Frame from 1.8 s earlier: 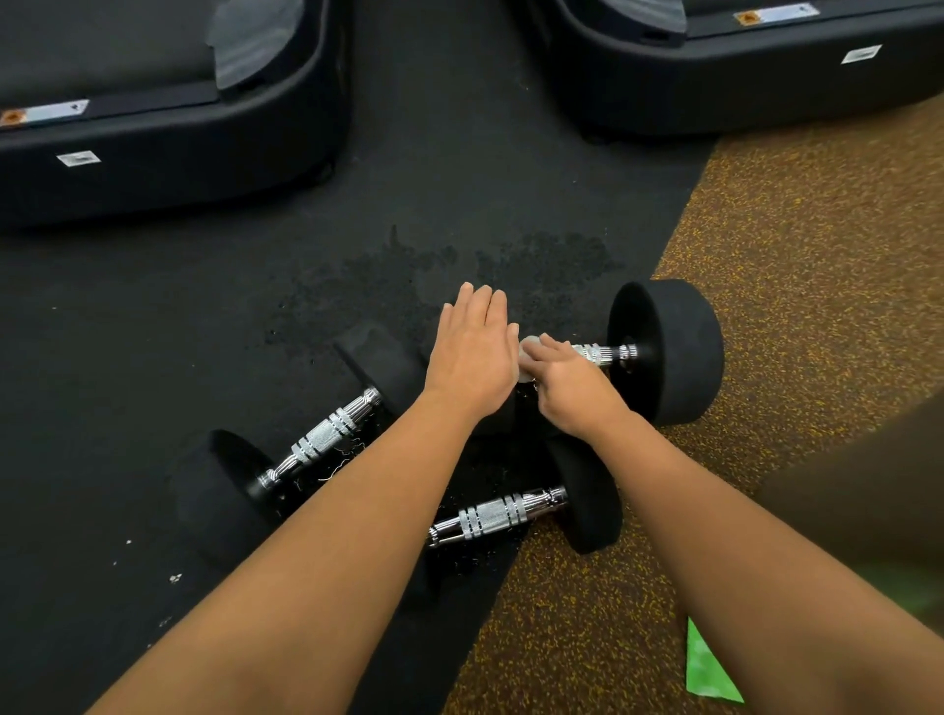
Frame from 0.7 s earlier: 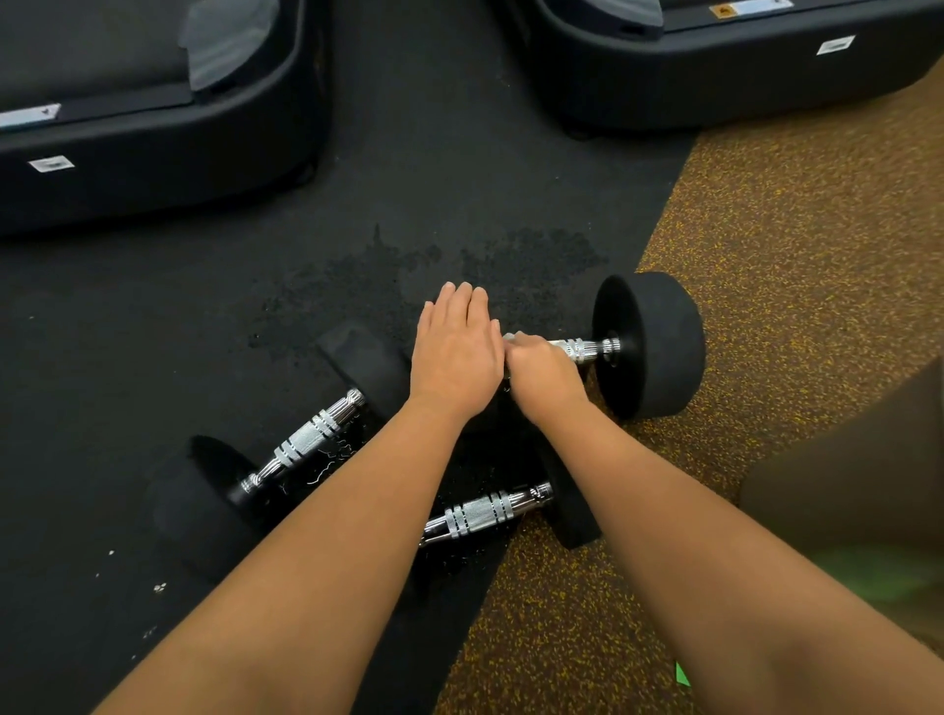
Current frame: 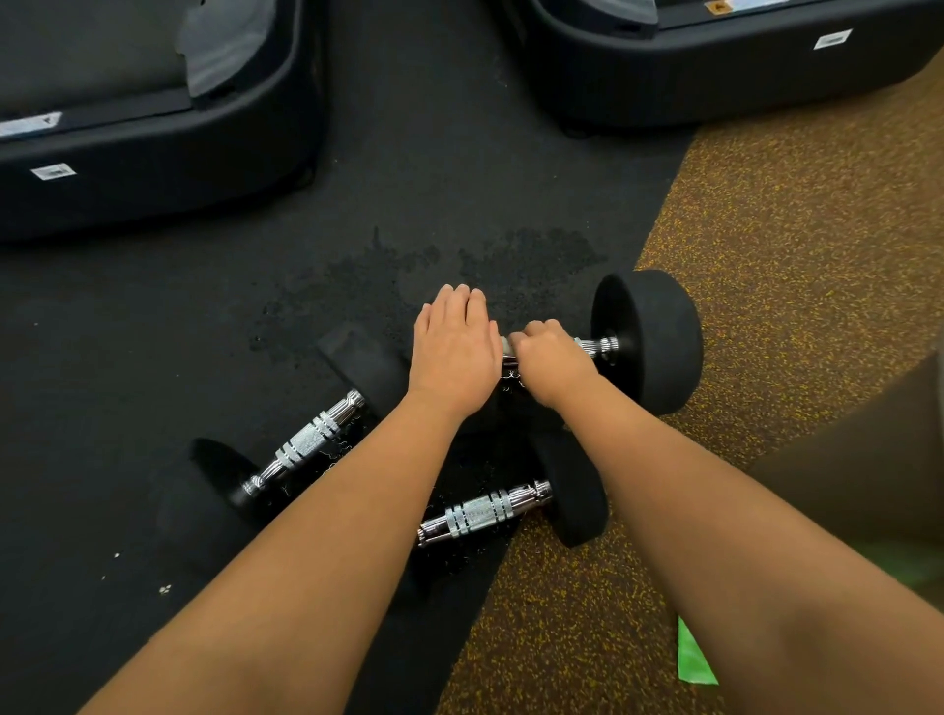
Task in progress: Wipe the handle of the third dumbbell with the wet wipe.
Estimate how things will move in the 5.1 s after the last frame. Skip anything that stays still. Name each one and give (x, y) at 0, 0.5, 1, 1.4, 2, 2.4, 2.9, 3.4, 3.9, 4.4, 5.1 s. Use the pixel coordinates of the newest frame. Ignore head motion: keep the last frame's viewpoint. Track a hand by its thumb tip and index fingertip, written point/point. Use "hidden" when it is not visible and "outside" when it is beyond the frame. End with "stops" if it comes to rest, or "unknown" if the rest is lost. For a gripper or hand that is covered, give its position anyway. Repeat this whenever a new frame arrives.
white wet wipe: (509, 348) (510, 346) (512, 343) (519, 334) (518, 342) (523, 338) (520, 341) (544, 336) (569, 330) (571, 330) (546, 336)
right hand: (524, 360)/(519, 340) (508, 367)/(502, 345) (521, 362)/(517, 357) (521, 363)/(512, 359) (530, 360)/(522, 352) (535, 357)/(539, 336) (536, 358)/(533, 347) (569, 356)/(574, 344) (566, 378)/(574, 343) (577, 364)/(587, 335) (535, 369)/(541, 339)

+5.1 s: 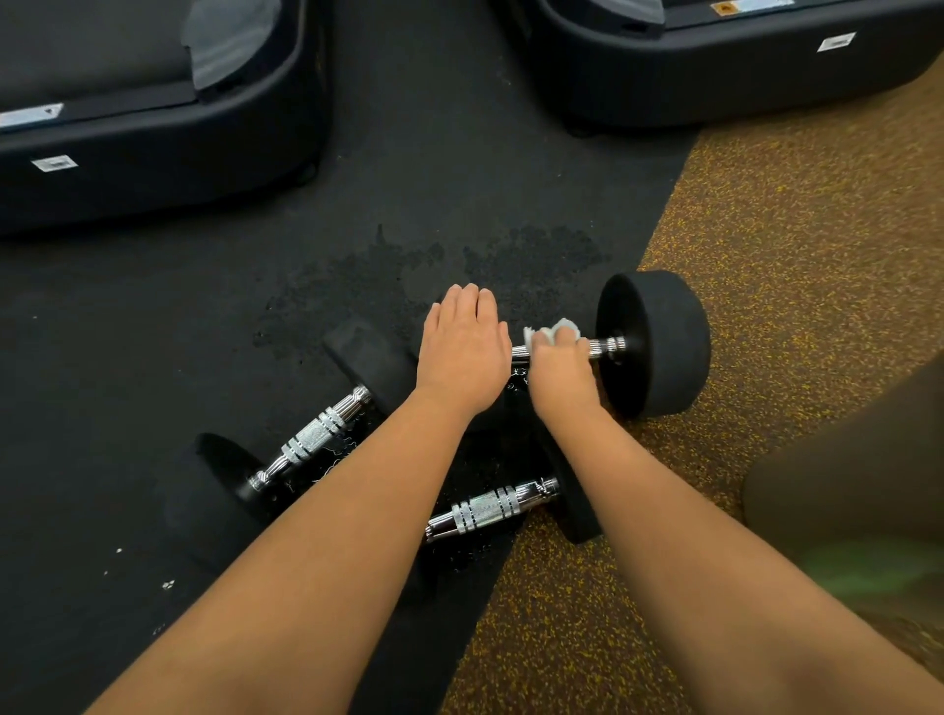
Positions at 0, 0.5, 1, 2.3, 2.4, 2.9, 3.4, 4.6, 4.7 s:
white wet wipe: (553, 333) (591, 328) hidden (516, 344) (525, 342) (571, 334) (564, 334) (580, 332) (579, 332)
right hand: (542, 366)/(547, 336) (581, 367)/(598, 325) (518, 365)/(512, 343) (534, 361)/(529, 339) (527, 357)/(522, 339) (577, 350)/(585, 331) (571, 348)/(585, 332) (588, 370)/(591, 339) (591, 368)/(592, 341)

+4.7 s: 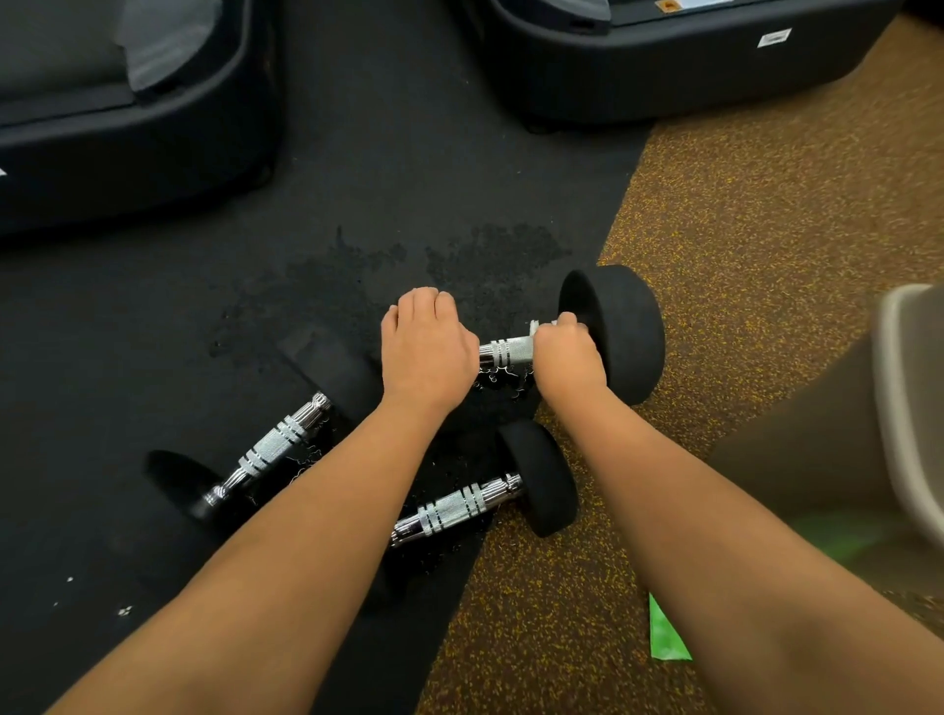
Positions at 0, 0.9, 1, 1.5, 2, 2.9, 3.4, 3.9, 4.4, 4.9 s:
white wet wipe: (538, 327) (538, 369) (534, 362) (518, 326) (514, 328) (530, 343) (533, 345) (526, 346) (552, 338) (543, 344)
left hand: (457, 329)/(443, 309) (522, 354)/(529, 336) (512, 356)/(519, 340) (516, 355)/(506, 327) (490, 354)/(494, 335) (496, 346)/(506, 333) (505, 350)/(509, 336) (500, 351)/(502, 336) (535, 350)/(541, 332) (530, 330)/(526, 341)
right hand: (551, 362)/(551, 336) (542, 341)/(560, 246) (546, 324)/(542, 246) (591, 295)/(591, 283) (591, 288)/(592, 274) (593, 289)/(595, 272) stops

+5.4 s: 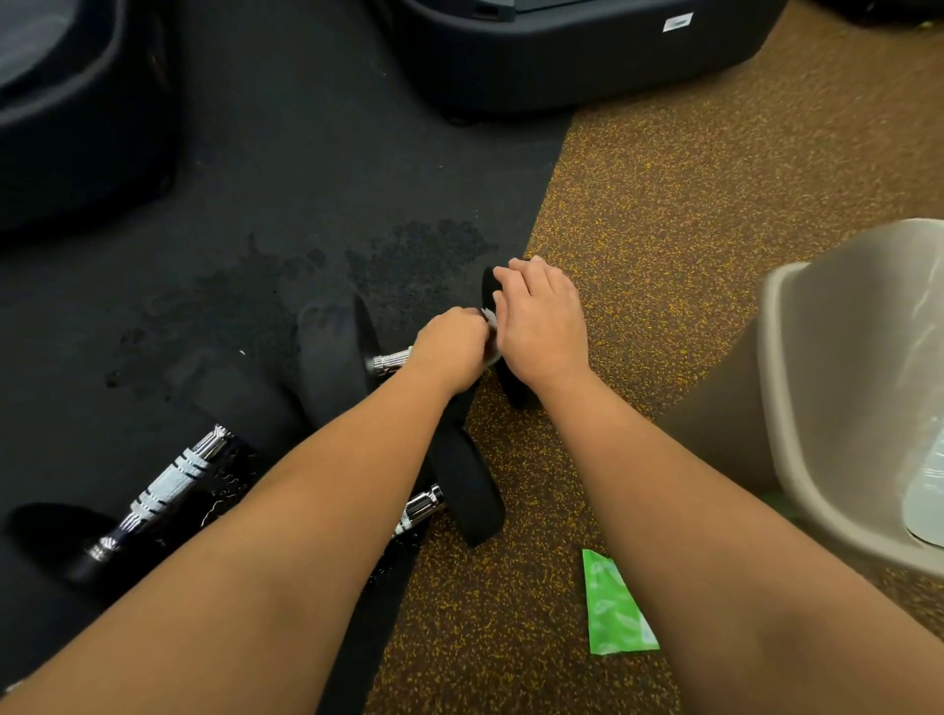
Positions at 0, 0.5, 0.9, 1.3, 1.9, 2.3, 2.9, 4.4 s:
white wet wipe: (488, 333) (465, 349) (486, 316) (487, 317) (459, 346) (461, 341) (472, 344) hidden
left hand: (487, 346)/(476, 340) (461, 329)/(449, 334) (484, 336)/(479, 330) (480, 341)/(484, 318) (448, 332)/(446, 330) (451, 333)/(460, 325) (468, 330)/(470, 328) (423, 354)/(420, 345)

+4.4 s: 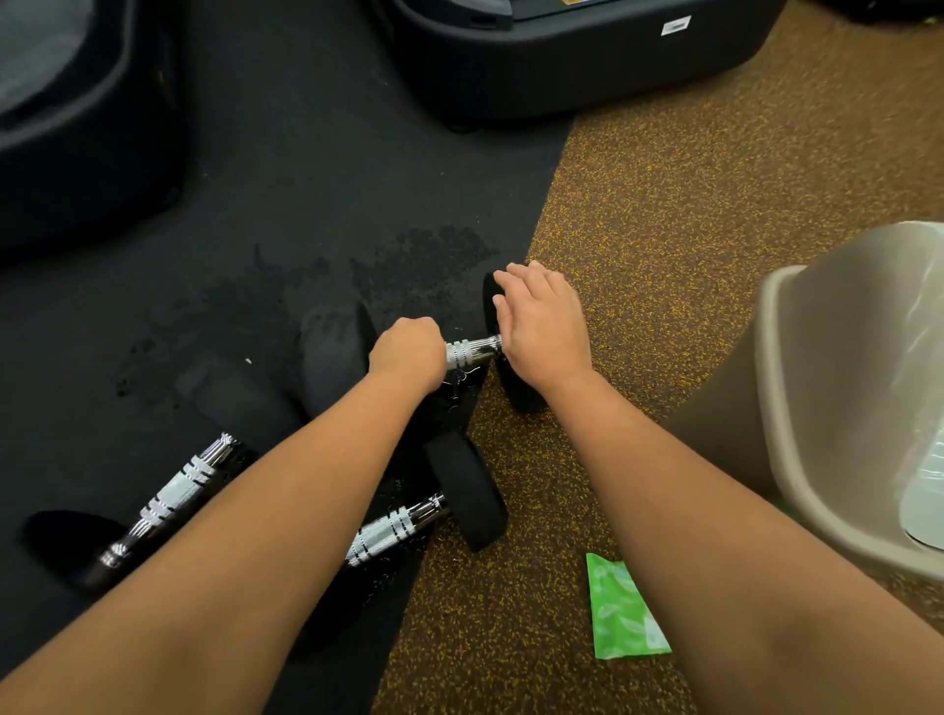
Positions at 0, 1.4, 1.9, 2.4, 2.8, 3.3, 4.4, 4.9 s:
white wet wipe: hidden (458, 339) (448, 352) (463, 335) (489, 322) (465, 364) (444, 355) (453, 352)
left hand: (425, 360)/(422, 351) (444, 359)/(442, 327) (409, 359)/(423, 339) (444, 363)/(447, 344) (489, 349)/(487, 333) (457, 355)/(459, 336) (412, 355)/(418, 341) (433, 341)/(443, 340)

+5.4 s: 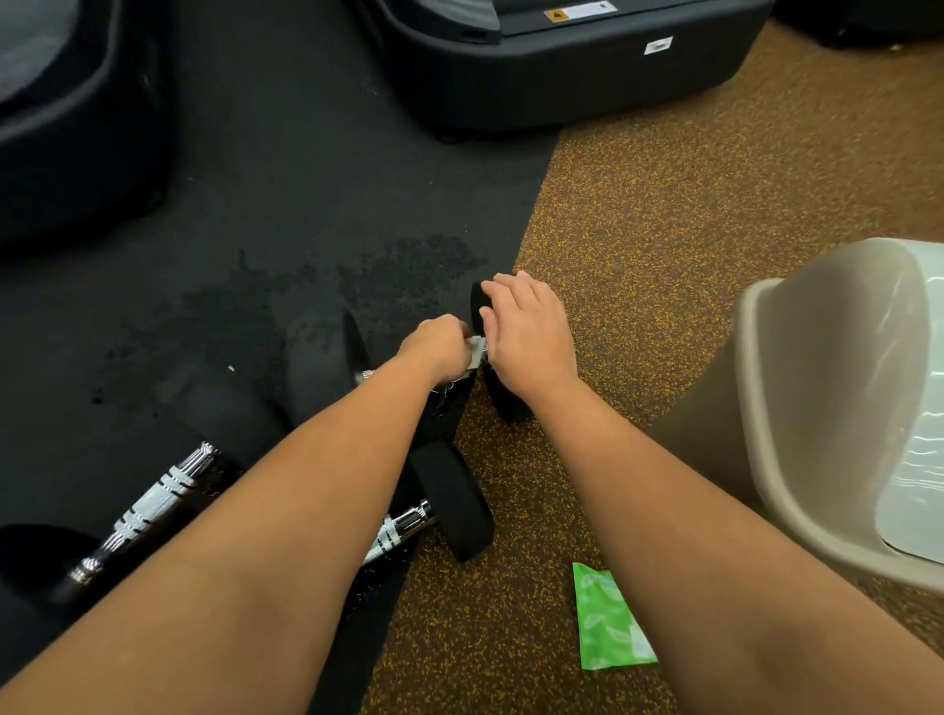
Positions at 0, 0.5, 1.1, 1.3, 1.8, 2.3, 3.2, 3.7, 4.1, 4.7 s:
white wet wipe: (475, 351) (454, 351) (476, 338) (478, 337) (467, 353) (429, 346) (475, 361) (440, 367) (446, 365) (433, 371)
left hand: (464, 343)/(470, 336) (445, 340)/(445, 340) (474, 372)/(476, 360) (484, 373)/(485, 349) (443, 369)/(446, 349) (399, 372)/(407, 354) (449, 376)/(467, 348) (403, 370)/(415, 360) (405, 367)/(413, 363) (394, 373)/(409, 360)

